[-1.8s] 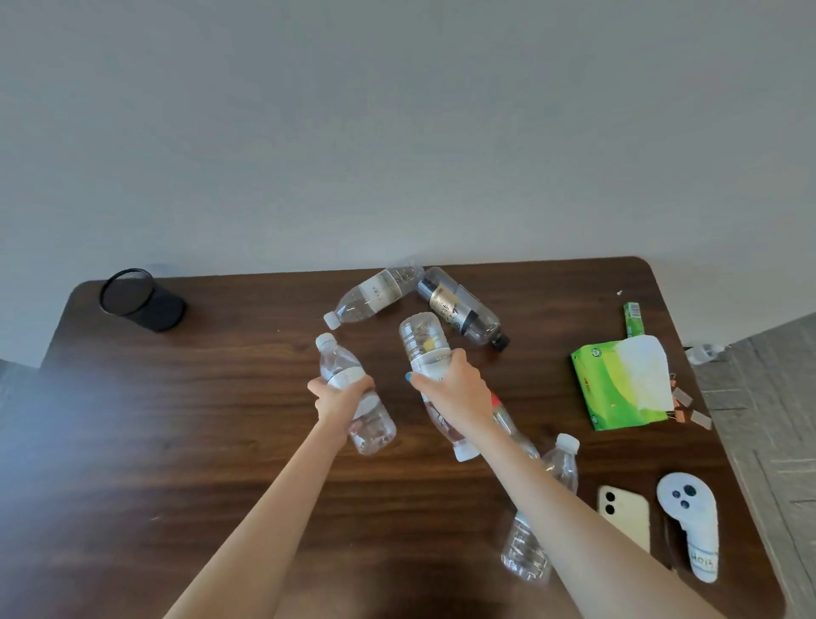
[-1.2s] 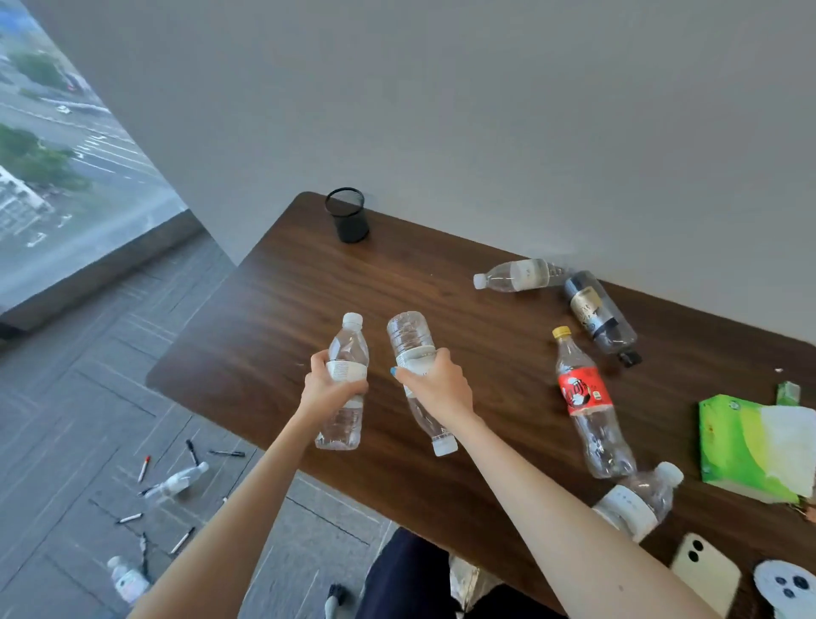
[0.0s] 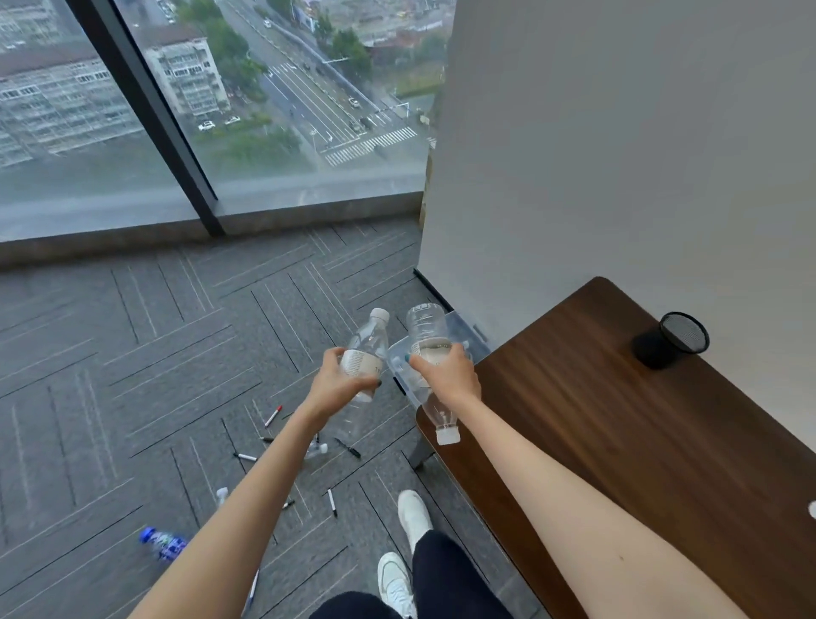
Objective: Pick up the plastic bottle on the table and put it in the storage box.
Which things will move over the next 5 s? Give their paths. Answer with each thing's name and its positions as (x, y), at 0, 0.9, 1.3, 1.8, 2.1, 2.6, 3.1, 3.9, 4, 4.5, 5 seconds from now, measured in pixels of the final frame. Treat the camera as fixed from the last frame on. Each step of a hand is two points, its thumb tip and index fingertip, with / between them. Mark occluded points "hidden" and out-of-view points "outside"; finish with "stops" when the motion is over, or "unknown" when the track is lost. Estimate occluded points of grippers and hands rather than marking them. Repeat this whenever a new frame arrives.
clear water bottle with white label: (362, 365) (437, 265) hidden hidden hidden hidden hidden hidden hidden hidden hidden
clear water bottle with white label: (433, 366) (485, 351) (477, 366) (472, 321) (484, 337) (484, 337) hidden hidden hidden hidden hidden
left hand: (380, 382)/(347, 350) (448, 269)/(430, 251) (422, 289)/(423, 285) (420, 293)/(427, 290) (421, 297)/(429, 295) (431, 310)/(442, 307) (477, 387)/(490, 383) (765, 560)/(786, 560) (796, 581)/outside outside outside
right hand: (410, 354)/(447, 345) (475, 285)/(496, 301) (470, 298)/(491, 317) (480, 268)/(496, 282) (477, 301)/(475, 303) (483, 317)/(474, 312) (538, 391)/(529, 385) outside outside outside outside

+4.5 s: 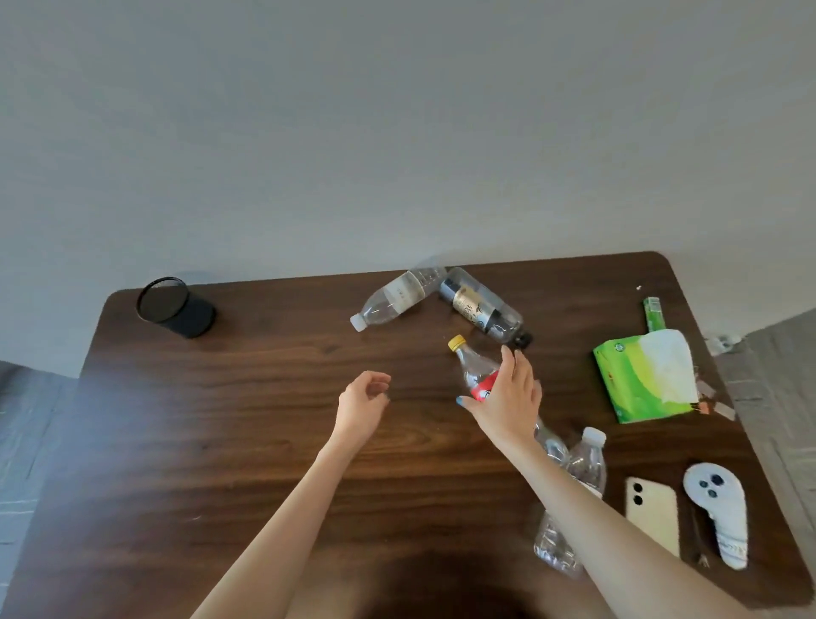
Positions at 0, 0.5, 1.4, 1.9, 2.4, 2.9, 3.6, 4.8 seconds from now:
red-label bottle with yellow cap: (497, 394) (481, 378) (483, 336) (422, 348) (314, 445) (155, 551) (42, 554) (132, 452)
clear water bottle with pale label: (399, 296) (399, 296) (405, 313) (340, 352) (217, 543) outside outside hidden
left hand: (381, 399)/(390, 382) (389, 359)/(396, 341) (417, 324)/(415, 274) (358, 366)/(324, 315) (236, 536)/(171, 506) outside outside outside
right hand: (458, 394)/(506, 349) (459, 387)/(496, 353) (459, 332)/(503, 309) (400, 356)/(439, 319) (282, 492)/(312, 424) outside/(99, 562) outside outside/(17, 469)

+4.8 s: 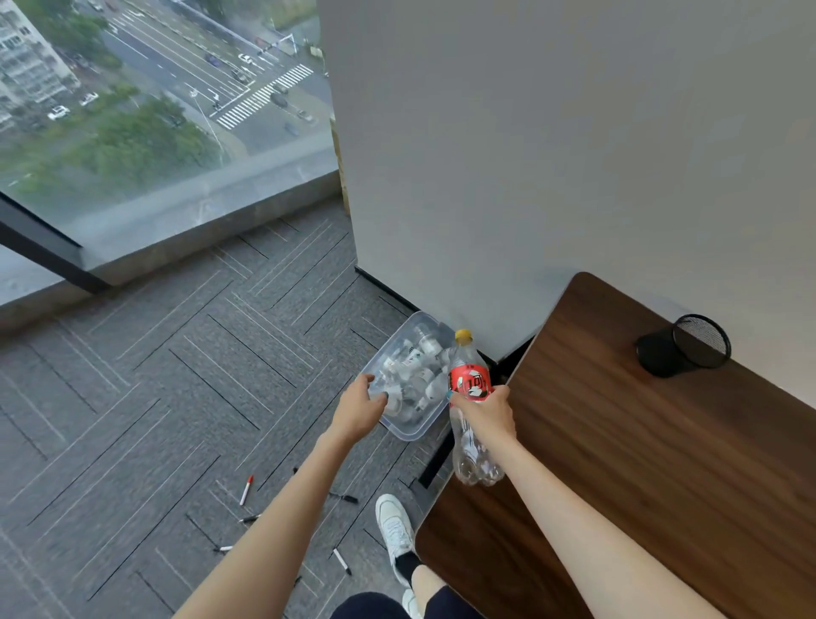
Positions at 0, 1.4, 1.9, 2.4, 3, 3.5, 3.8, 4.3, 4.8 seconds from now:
red-label bottle with yellow cap: (472, 402) (398, 403) stops
left hand: (384, 393)/(372, 377) (384, 450)/(400, 438) (497, 565)/(518, 554) outside outside outside outside outside outside
right hand: (449, 395)/(486, 394) (449, 433)/(441, 439) (579, 558)/(571, 557) outside outside outside outside outside outside

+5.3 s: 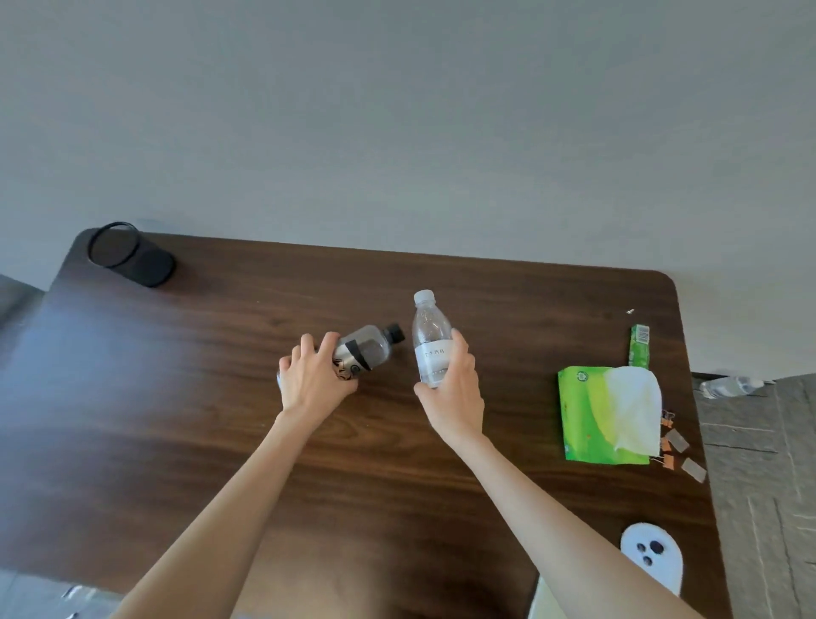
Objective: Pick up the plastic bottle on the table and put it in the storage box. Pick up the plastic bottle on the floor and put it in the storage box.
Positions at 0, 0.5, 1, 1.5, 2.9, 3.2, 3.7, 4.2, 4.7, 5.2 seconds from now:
gold-label bottle with black cap: (342, 360) (185, 427) (57, 455) (37, 424) (158, 366) stops
clear water bottle with white label: (433, 355) (277, 396) (131, 403) (97, 384) (155, 355) (158, 382) stops
left hand: (355, 382)/(336, 342) (113, 485)/(77, 453) outside outside outside outside outside outside outside outside
right hand: (416, 381)/(453, 331) (175, 470)/(199, 403) outside outside outside outside outside outside outside outside

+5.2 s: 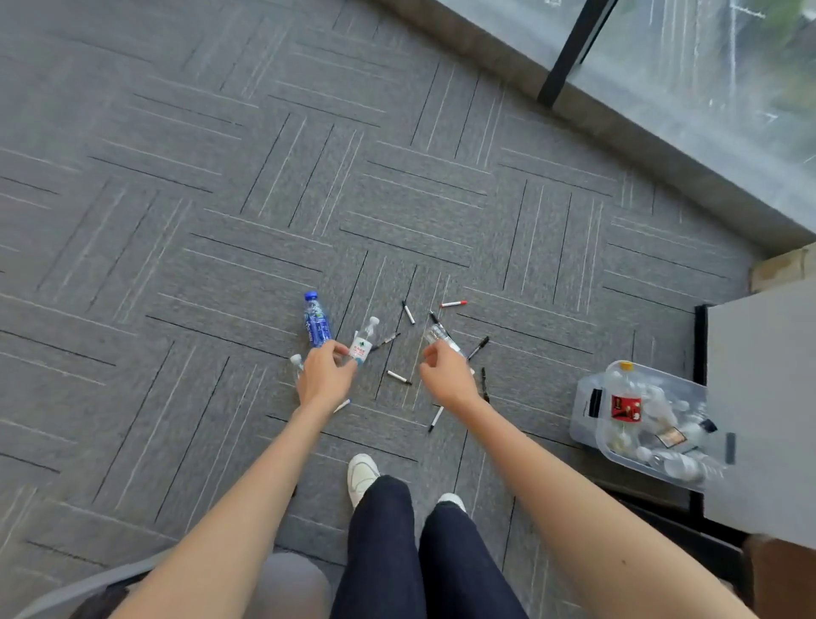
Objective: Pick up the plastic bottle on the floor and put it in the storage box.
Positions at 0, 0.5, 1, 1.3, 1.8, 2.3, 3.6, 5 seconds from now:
water bottle with green mountain logo: (361, 346) (361, 346) (361, 346) (369, 344) (418, 334) (434, 334) (565, 361) (627, 435)
clear water bottle with white label: (445, 343) (445, 343) (445, 343) (445, 343) (446, 345) (450, 337) (677, 420) (673, 421)
left hand: (355, 360)/(349, 356) (386, 369)/(365, 337) (385, 360)/(368, 326) (374, 353)/(373, 325) (420, 342)/(418, 313) (435, 338)/(437, 309) (567, 364)/(568, 337) (601, 375)/(618, 374)
right hand: (424, 366)/(424, 357) (425, 365)/(426, 358) (418, 349)/(417, 340) (419, 347)/(418, 339) (442, 349)/(465, 335) (451, 353)/(465, 346) (659, 405)/(683, 432) (573, 411)/(575, 409)

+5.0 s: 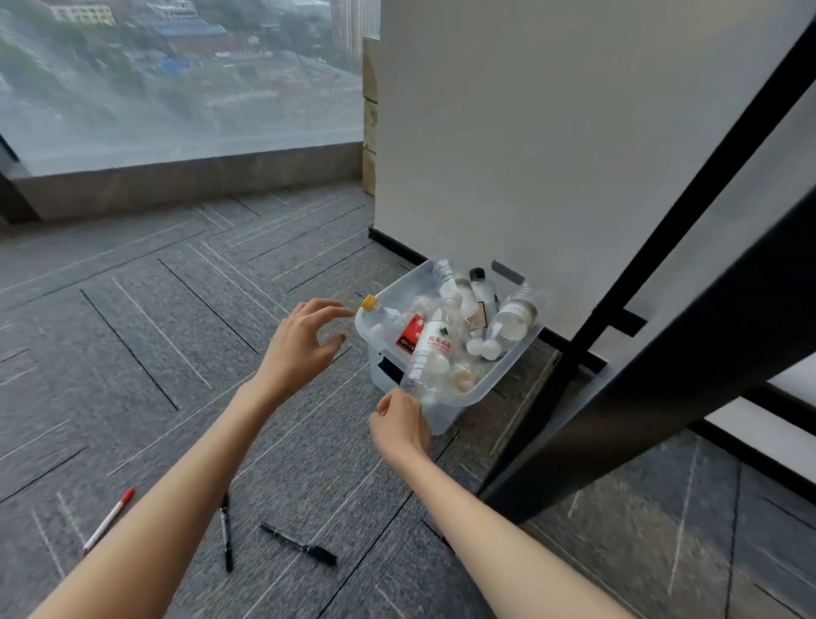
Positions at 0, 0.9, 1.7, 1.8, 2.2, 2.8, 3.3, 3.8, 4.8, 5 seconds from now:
left hand: (343, 336)/(353, 312) (268, 430)/(282, 429) outside outside outside unknown
right hand: (383, 413)/(383, 408) (317, 439)/(314, 434) outside outside outside outside outside outside unknown

